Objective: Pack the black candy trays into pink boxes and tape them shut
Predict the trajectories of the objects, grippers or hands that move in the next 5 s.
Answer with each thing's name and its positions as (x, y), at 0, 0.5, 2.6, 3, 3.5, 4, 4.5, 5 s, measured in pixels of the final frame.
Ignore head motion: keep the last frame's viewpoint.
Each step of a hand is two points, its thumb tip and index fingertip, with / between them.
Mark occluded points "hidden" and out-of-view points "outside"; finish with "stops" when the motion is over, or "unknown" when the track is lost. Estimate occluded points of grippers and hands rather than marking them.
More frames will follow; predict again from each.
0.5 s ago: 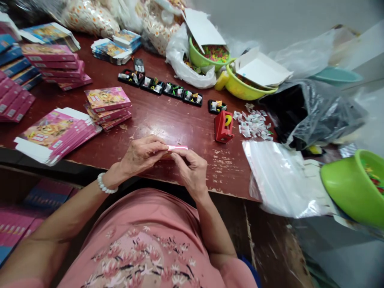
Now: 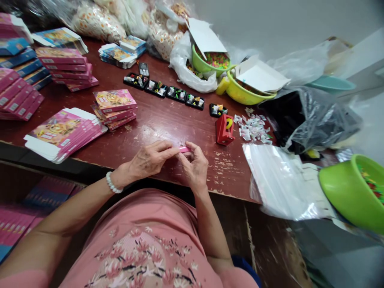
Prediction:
pink candy box: (179, 151) (175, 146) (93, 77) stops
pink candy box: (56, 129) (56, 129) (50, 117) (69, 111) (129, 137) (152, 149) (161, 152) (166, 145)
left hand: (168, 154)/(183, 150) (163, 143)/(167, 143) (85, 134)/(52, 107) (103, 138)/(64, 102) (124, 150)/(154, 153) unknown
right hand: (177, 151)/(184, 142) (175, 151)/(180, 151) (94, 75)/(93, 71) (105, 110)/(106, 105) (153, 129)/(154, 117) (158, 156)/(158, 154) (174, 170)/(161, 165) (169, 163)/(162, 156)

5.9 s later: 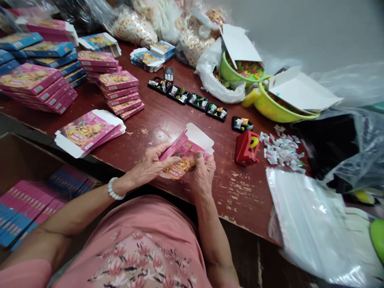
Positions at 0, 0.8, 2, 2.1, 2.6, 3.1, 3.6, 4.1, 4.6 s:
pink candy box: (185, 157) (180, 166) (172, 195) (170, 201) (175, 211) (172, 203) (171, 203) (172, 202) (171, 199)
left hand: (181, 159)/(179, 152) (185, 155)/(177, 154) (167, 183)/(167, 172) (167, 183)/(167, 178) (172, 192)/(168, 188) (175, 183)/(170, 183) (171, 190)/(169, 190) (172, 188)/(167, 187) (172, 185)/(167, 186)
right hand: (198, 150)/(196, 148) (191, 159)/(190, 156) (187, 191)/(187, 179) (188, 191)/(185, 185) (185, 200)/(186, 199) (185, 189)/(187, 192) (184, 200)/(184, 190) (249, 154)/(253, 158) (244, 166)/(244, 171)

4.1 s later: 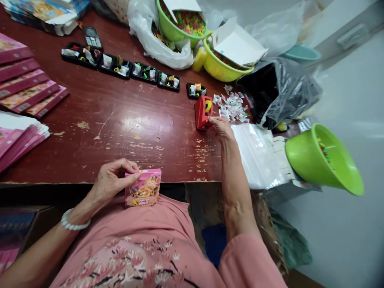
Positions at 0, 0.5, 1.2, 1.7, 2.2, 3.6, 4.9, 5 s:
pink candy box: (143, 188) (141, 186) (143, 191) (118, 163) (112, 144) (107, 146) (114, 141) (114, 141)
black candy tray: (196, 90) (196, 90) (196, 90) (196, 90) (197, 89) (154, 117) (136, 134) (137, 135)
left hand: (139, 175)/(133, 176) (137, 172)/(132, 175) (137, 188)/(148, 181) (100, 165)/(104, 154) (90, 154)/(94, 144) (115, 162)/(99, 138) (114, 159)/(111, 124) (115, 158)/(110, 124)
right hand: (207, 117)/(210, 119) (205, 129)/(205, 134) (148, 182)/(153, 174) (169, 144)/(171, 132) (186, 96)/(189, 89) (161, 133)/(152, 100) (131, 146)/(135, 114) (135, 139)/(141, 118)

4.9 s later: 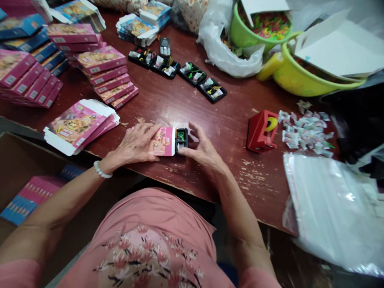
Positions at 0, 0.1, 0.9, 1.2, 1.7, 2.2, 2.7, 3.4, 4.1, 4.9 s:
pink candy box: (160, 142) (160, 142) (160, 183) (157, 188) (149, 191) (151, 193) (150, 193) (150, 195) (167, 154) (167, 154)
black candy tray: (181, 141) (181, 142) (158, 173) (153, 178) (144, 181) hidden hidden hidden hidden hidden
left hand: (156, 157)/(161, 125) (156, 157)/(161, 126) (165, 189)/(177, 166) (162, 187)/(155, 157) (137, 180)/(137, 178) (141, 186)/(139, 185) (143, 176)/(139, 179) (148, 185)/(153, 181) (162, 155)/(168, 151) (161, 153)/(170, 149)
right hand: (175, 152)/(185, 121) (181, 146)/(189, 125) (167, 180)/(164, 165) (161, 191)/(164, 165) (162, 186)/(164, 175) (163, 186)/(166, 183) (159, 179)/(162, 179) (161, 184)/(161, 184) (276, 140)/(274, 142) (258, 150)/(255, 156)

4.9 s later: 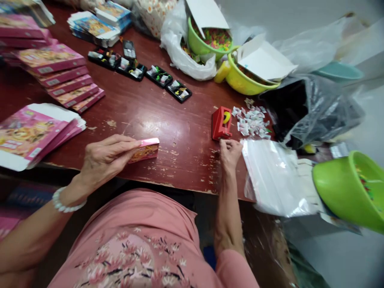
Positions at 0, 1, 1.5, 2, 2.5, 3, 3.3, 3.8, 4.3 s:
pink candy box: (142, 150) (145, 147) (127, 133) (118, 105) stops
pink candy box: (29, 133) (29, 133) (29, 133) (30, 122) (15, 118) (98, 136) (114, 154) (127, 166) (123, 164)
left hand: (136, 149)/(144, 144) (134, 150)/(146, 140) (110, 134)/(108, 129) (60, 135)/(13, 105) (51, 139)/outside (122, 149)/(86, 119) (103, 177)/(134, 149) (118, 194)/(149, 151) (123, 183)/(144, 171)
right hand: (220, 139)/(219, 144) (141, 144)/(147, 132) (140, 137)/(145, 132) (128, 103)/(136, 97) (95, 119)/(98, 107) (116, 136)/(123, 129) (133, 142)/(142, 141) (142, 163)/(151, 155) (148, 148)/(150, 146)

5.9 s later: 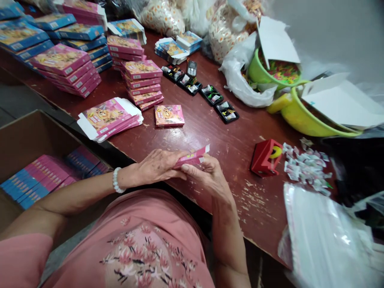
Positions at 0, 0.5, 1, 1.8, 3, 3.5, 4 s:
pink candy box: (188, 158) (182, 160) (182, 173) (179, 191) (172, 194) (176, 196) (177, 198)
left hand: (180, 171)/(190, 154) (183, 155)/(185, 152) (181, 172)/(172, 147) (178, 175)/(180, 176) (176, 181)/(173, 181) (181, 184)/(179, 185) (181, 188)/(179, 189)
right hand: (180, 166)/(177, 167) (198, 157)/(189, 155) (195, 170)/(203, 157) (200, 182)/(199, 183) (189, 189)/(189, 185) (190, 189)/(190, 189) (219, 186)/(219, 177)

